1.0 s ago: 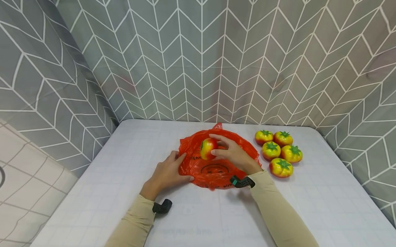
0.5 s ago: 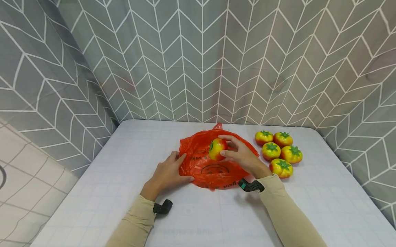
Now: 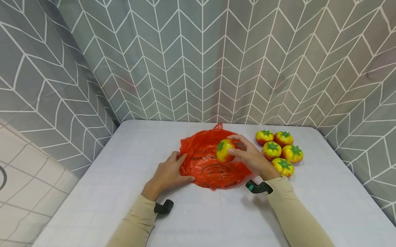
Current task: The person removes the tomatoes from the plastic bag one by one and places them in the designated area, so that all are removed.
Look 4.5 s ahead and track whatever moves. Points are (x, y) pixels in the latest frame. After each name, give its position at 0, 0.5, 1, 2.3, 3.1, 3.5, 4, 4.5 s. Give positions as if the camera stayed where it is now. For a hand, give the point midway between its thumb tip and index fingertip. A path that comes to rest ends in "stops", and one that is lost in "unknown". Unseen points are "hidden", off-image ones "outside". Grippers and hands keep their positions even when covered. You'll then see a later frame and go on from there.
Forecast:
yellow-red tomato with green stem: (226, 150) (232, 151) (236, 151) (266, 150) (287, 150) (296, 152) (302, 155) (307, 161)
right hand: (227, 145) (233, 146) (238, 147) (268, 146) (291, 147) (301, 150) (305, 153) (311, 159)

